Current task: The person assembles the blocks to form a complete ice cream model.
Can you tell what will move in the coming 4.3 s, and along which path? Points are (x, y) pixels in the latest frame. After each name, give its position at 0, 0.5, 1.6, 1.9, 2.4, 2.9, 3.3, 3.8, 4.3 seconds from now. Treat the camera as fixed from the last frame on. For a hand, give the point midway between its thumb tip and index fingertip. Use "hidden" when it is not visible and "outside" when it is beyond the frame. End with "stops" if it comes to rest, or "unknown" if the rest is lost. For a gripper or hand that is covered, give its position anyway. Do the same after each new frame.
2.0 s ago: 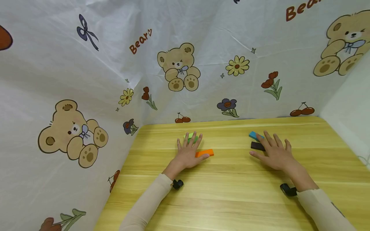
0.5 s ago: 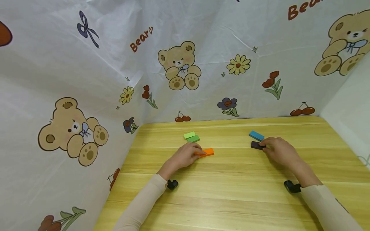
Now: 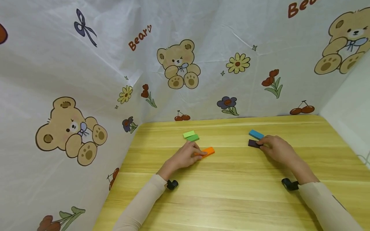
orange block: (207, 153) (211, 156) (227, 159) stops
dark purple block: (256, 144) (247, 143) (226, 142) (225, 143) (226, 145) stops
left hand: (207, 156) (213, 161) (234, 165) (234, 164) (234, 164) (233, 163) stops
right hand: (262, 147) (252, 145) (232, 143) (231, 143) (232, 146) (232, 148) (232, 148) (233, 147) (256, 134)

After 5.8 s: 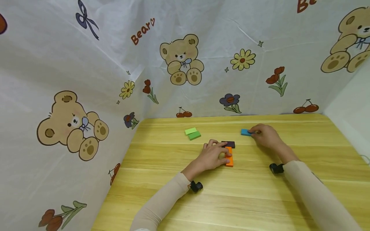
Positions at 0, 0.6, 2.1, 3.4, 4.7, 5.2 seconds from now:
blue block: (247, 133) (234, 131) (227, 137) stops
left hand: (233, 160) (233, 160) (233, 160) (233, 160) (233, 159) (216, 144)
right hand: (254, 133) (240, 132) (233, 137) (232, 152) stops

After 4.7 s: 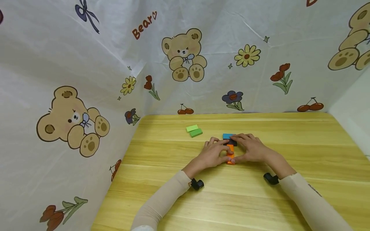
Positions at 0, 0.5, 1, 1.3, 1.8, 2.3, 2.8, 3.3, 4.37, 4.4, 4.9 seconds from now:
green block: (196, 132) (196, 132) (196, 132) (196, 132) (203, 132) (214, 130) (227, 128) (229, 127) (229, 133) stops
left hand: (235, 158) (218, 142) (196, 133) (196, 135) (204, 134) (214, 131) (225, 128) (228, 127) (229, 132) (229, 132) (228, 135)

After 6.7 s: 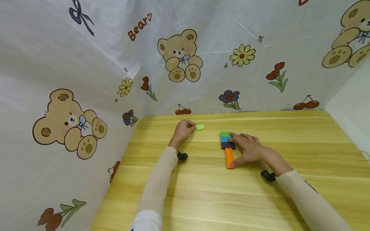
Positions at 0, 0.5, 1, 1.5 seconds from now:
light yellow-green block: (199, 127) (212, 126) (224, 127) (227, 128)
left hand: (199, 127) (213, 125) (224, 127) (227, 127)

